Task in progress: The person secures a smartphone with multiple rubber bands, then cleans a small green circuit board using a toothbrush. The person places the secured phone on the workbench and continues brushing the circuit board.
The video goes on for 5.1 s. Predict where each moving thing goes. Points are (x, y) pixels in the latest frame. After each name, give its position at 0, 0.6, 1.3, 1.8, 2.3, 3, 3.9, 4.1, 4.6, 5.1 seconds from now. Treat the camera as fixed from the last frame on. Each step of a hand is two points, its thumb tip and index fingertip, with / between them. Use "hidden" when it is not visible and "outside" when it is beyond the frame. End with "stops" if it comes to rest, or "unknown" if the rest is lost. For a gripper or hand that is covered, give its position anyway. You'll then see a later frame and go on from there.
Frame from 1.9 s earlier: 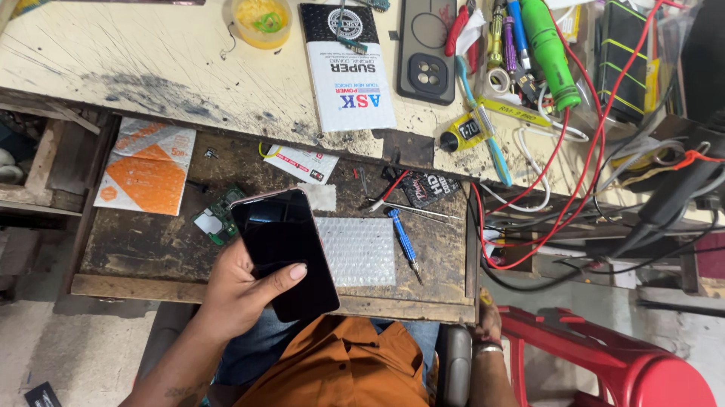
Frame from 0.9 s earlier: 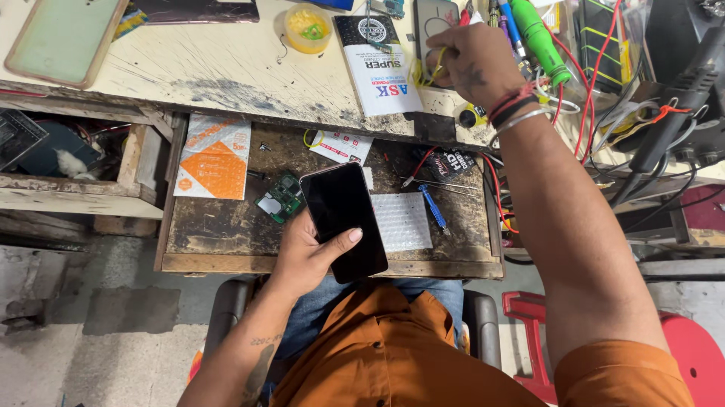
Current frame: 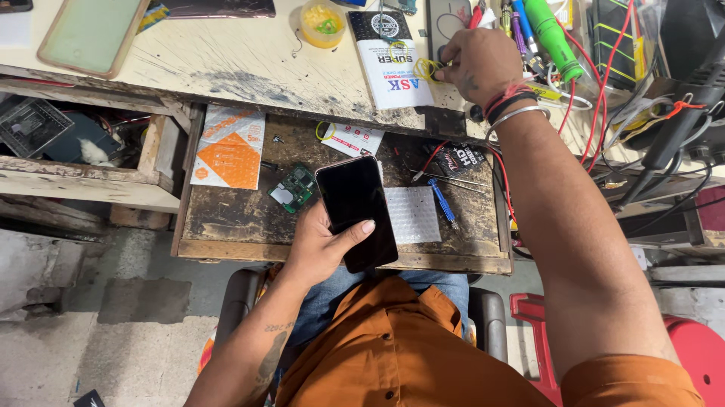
black smartphone: (356, 214) (349, 223) (367, 230) (378, 271) (371, 246) (402, 292) (318, 202) (322, 229) (408, 298) (378, 280)
yellow rubber band: hidden (438, 74) (435, 170) (432, 253) (445, 262) (424, 282) (381, 321) (397, 272) (455, 301) (394, 278)
left hand: (370, 224)/(365, 207) (362, 234)/(357, 214) (378, 248)/(376, 226) (385, 288)/(392, 266) (387, 261)/(383, 241) (411, 310)/(403, 285) (322, 205)/(311, 182) (342, 244)/(326, 216) (412, 322)/(410, 290) (396, 300)/(393, 273)
right hand: (431, 75)/(441, 59) (433, 70)/(443, 58) (410, 229)/(416, 222) (453, 238)/(450, 245) (432, 293)/(431, 228) (416, 293)/(412, 230) outside/(445, 338) (503, 354)/(444, 260) (461, 353)/(420, 261) (433, 284)/(411, 251)

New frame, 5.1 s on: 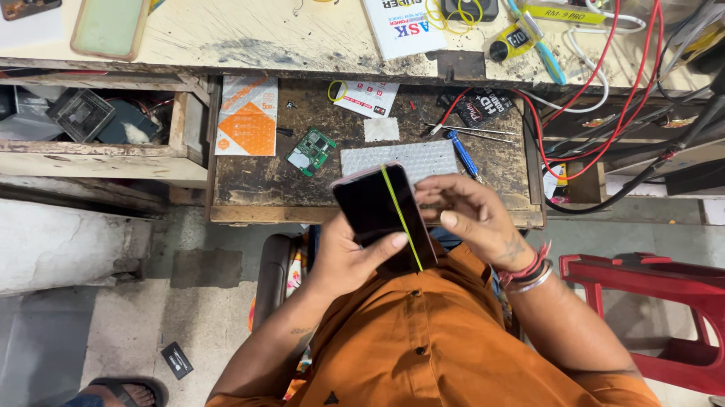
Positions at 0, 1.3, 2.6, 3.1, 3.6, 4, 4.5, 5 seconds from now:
black smartphone: (385, 219) (389, 213) (416, 214) (434, 228) (392, 204) (438, 206) (405, 189) (441, 230)
yellow rubber band: (401, 217) (406, 214) (434, 220) (419, 214) (401, 207) (443, 216) (420, 192) (404, 191)
yellow rubber band: hidden hidden (461, 205) (458, 225) (491, 190) (494, 210) (452, 162) (433, 222)
left hand: (403, 238)/(400, 213) (391, 216)/(391, 211) (413, 231)/(396, 222) (431, 241)/(428, 221) (377, 201)/(373, 178) (427, 216)/(418, 194) (387, 188)/(381, 165) (434, 239)/(430, 224)
right hand: (441, 221)/(421, 190) (423, 185)/(427, 175) (452, 219)/(450, 189) (437, 257)/(440, 208) (609, 180)/(572, 190) (505, 237)/(473, 152) (570, 148)/(559, 130) (442, 251)/(427, 200)

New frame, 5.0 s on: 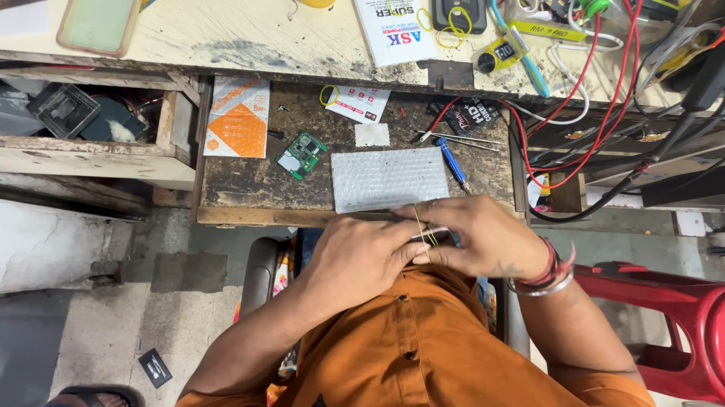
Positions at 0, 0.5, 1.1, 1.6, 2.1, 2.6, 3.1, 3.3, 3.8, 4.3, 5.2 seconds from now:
black smartphone: (428, 236) (385, 206) (366, 214) (350, 203) (399, 235) (384, 208) (415, 232) (387, 213) (351, 143) (415, 233) (359, 228)
yellow rubber band: (394, 197) (380, 196) (351, 212) (334, 201) (382, 224) (367, 201) (399, 219) (371, 202) (327, 134) (397, 230) (343, 209)
yellow rubber band: (421, 228) (342, 199) (373, 263) (369, 251) (396, 286) (398, 258) (409, 285) (390, 268) (374, 195) (370, 225) (364, 271)
yellow rubber band: hidden (423, 16) (418, 14) (429, 72) (440, 133) (452, 199) (437, 197) (402, 207) (402, 270) (468, 240) (369, 224)
left hand: (422, 245)/(418, 230) (370, 212)/(347, 179) (373, 233)/(366, 196) (367, 220)/(349, 181) (403, 254)/(403, 203) (397, 221)/(384, 184) (421, 251)/(408, 210) (402, 228)/(389, 191) (371, 141)/(356, 125) (432, 256)/(415, 217) (363, 227)/(367, 221)
right hand: (429, 256)/(415, 207) (416, 218)/(414, 201) (413, 28)/(426, 18) (399, 149)/(398, 148) (429, 199)/(426, 189) (450, 221)/(446, 174) (427, 222)/(431, 157) (422, 254)/(396, 222) (408, 351)/(391, 323) (461, 270)/(420, 207) (414, 48)/(424, 39)

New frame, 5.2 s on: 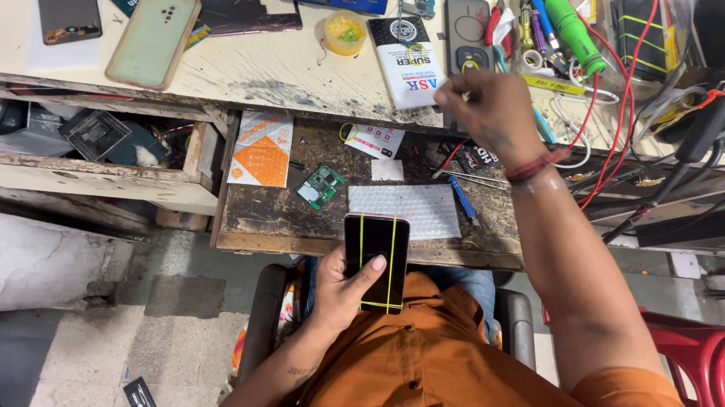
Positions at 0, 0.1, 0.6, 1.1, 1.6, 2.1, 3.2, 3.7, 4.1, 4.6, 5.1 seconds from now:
black smartphone: (376, 262) (369, 262) (357, 255) (397, 265) (397, 280) (410, 277) (419, 252) (424, 266) (405, 271) (374, 259) (383, 256)
yellow rubber band: (361, 243) (355, 243) (341, 240) (380, 245) (385, 253) (394, 256) (403, 243) (403, 252) (403, 258) (366, 252) (371, 251)
yellow rubber band: (381, 305) (376, 305) (366, 297) (397, 316) (384, 332) (396, 321) (420, 284) (400, 300) (385, 312) (360, 303) (378, 301)
yellow rubber band: (392, 260) (386, 261) (373, 254) (409, 267) (402, 284) (421, 284) (435, 255) (425, 266) (418, 274) (386, 257) (397, 254)
yellow rubber band: (415, 55) (415, 55) (418, 128) (422, 200) (425, 271) (473, 244) (491, 212) (431, 265) (418, 244) (380, 234) (384, 233)
left hand: (381, 261)/(384, 256) (374, 260)/(376, 254) (360, 254)/(359, 228) (399, 263)/(410, 245) (394, 276)/(408, 255) (410, 278)/(415, 260) (415, 250)/(405, 233) (429, 285)/(414, 262) (404, 282)/(424, 268) (378, 281)/(391, 266) (388, 281)/(407, 245)
right hand: (434, 100)/(443, 92) (416, 70)/(429, 61) (422, 105)/(424, 101) (433, 234)/(432, 236) (429, 258)/(419, 265) (469, 249)/(457, 217) (558, 199)/(556, 163) (438, 276)/(435, 256) (434, 221)/(429, 207) (464, 89)/(468, 97) (428, 249)/(424, 239)

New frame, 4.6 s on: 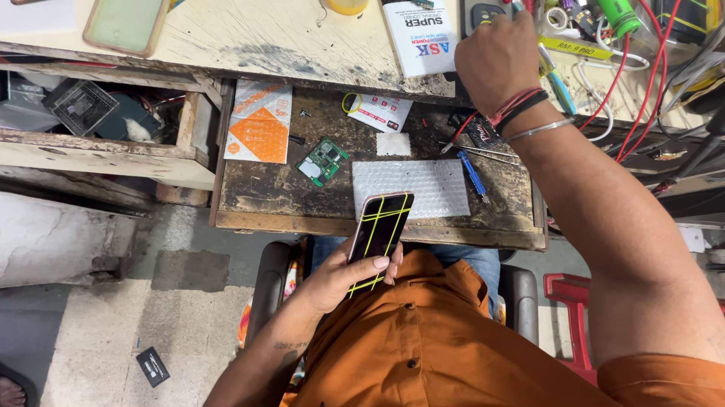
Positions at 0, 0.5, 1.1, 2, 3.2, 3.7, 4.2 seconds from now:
black smartphone: (379, 240) (390, 237) (396, 244) (423, 292) (414, 263) (440, 270) (410, 230)
yellow rubber band: (372, 232) (377, 232) (383, 237) (415, 288) (403, 259) (402, 241) (401, 222)
yellow rubber band: (366, 284) (384, 282) (393, 289) (386, 313) (383, 304) (390, 290) (395, 276)
yellow rubber band: (392, 237) (405, 235) (413, 243) (431, 298) (427, 267) (423, 248) (419, 230)
yellow rubber band: (386, 214) (391, 213) (398, 213) (467, 277) (438, 229) (430, 208) (422, 188)
yellow rubber band: hidden hidden (466, 230) (440, 245) (491, 231) (470, 267) (431, 264)
left hand: (384, 262)/(397, 246) (395, 263)/(414, 225) (407, 272)/(433, 237) (427, 260)/(431, 308) (396, 233)/(440, 265) (439, 283)/(422, 277) (386, 213)/(421, 231)
right hand: (478, 55)/(481, 63) (437, 230)/(432, 219) (482, 228)/(479, 232) (450, 254)/(455, 256) (476, 241)/(470, 216) (454, 289)/(450, 258) (467, 301)/(444, 287)

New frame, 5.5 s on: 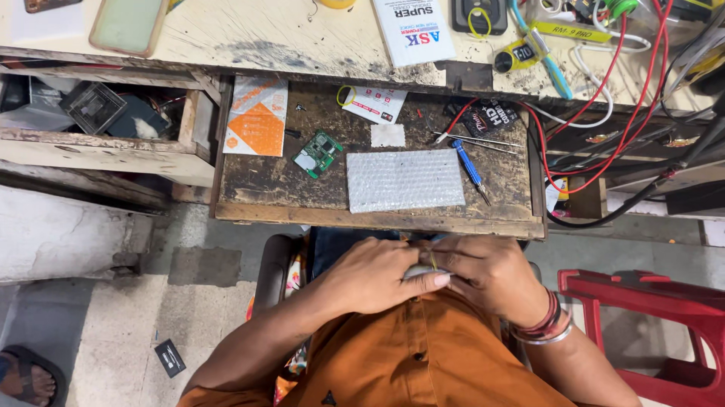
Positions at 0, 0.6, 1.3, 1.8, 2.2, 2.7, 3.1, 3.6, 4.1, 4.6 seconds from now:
black smartphone: (421, 271) (415, 266) (388, 225) (346, 177) (369, 181) (388, 170) (388, 171) (386, 172) (384, 174) (377, 183)
yellow rubber band: hidden hidden (394, 214) (357, 178) (348, 174) (369, 168) (367, 169) (365, 169) (365, 169) (362, 179)
yellow rubber band: hidden hidden (401, 265) (362, 220) (396, 217) (403, 208) (401, 209) (400, 211) (398, 213) (393, 226)
yellow rubber band: hidden hidden (369, 228) (328, 179) (385, 177) (399, 160) (397, 160) (396, 161) (396, 164) (394, 177)
yellow rubber band: hidden hidden (364, 197) (328, 154) (355, 158) (376, 142) (374, 143) (372, 143) (374, 146) (370, 150)
yellow rubber band: (432, 260) (419, 260) (408, 242) (365, 203) (392, 196) (401, 184) (400, 185) (398, 187) (397, 188) (393, 199)
left hand: (444, 282)/(417, 268) (415, 269)/(416, 259) (394, 221)/(413, 218) (356, 182)/(366, 177) (383, 177)/(388, 172) (397, 163)/(403, 159) (396, 165)/(401, 158) (395, 165)/(400, 161) (395, 169)/(403, 163) (391, 178)/(401, 161)
right hand: (441, 281)/(431, 256) (450, 270)/(434, 252) (448, 267)/(451, 248) (529, 209)/(535, 209) (495, 170)/(501, 170) (481, 157)/(486, 157) (496, 175)/(500, 176) (494, 176)/(499, 176) (496, 181)/(500, 182) (534, 221)/(536, 223)

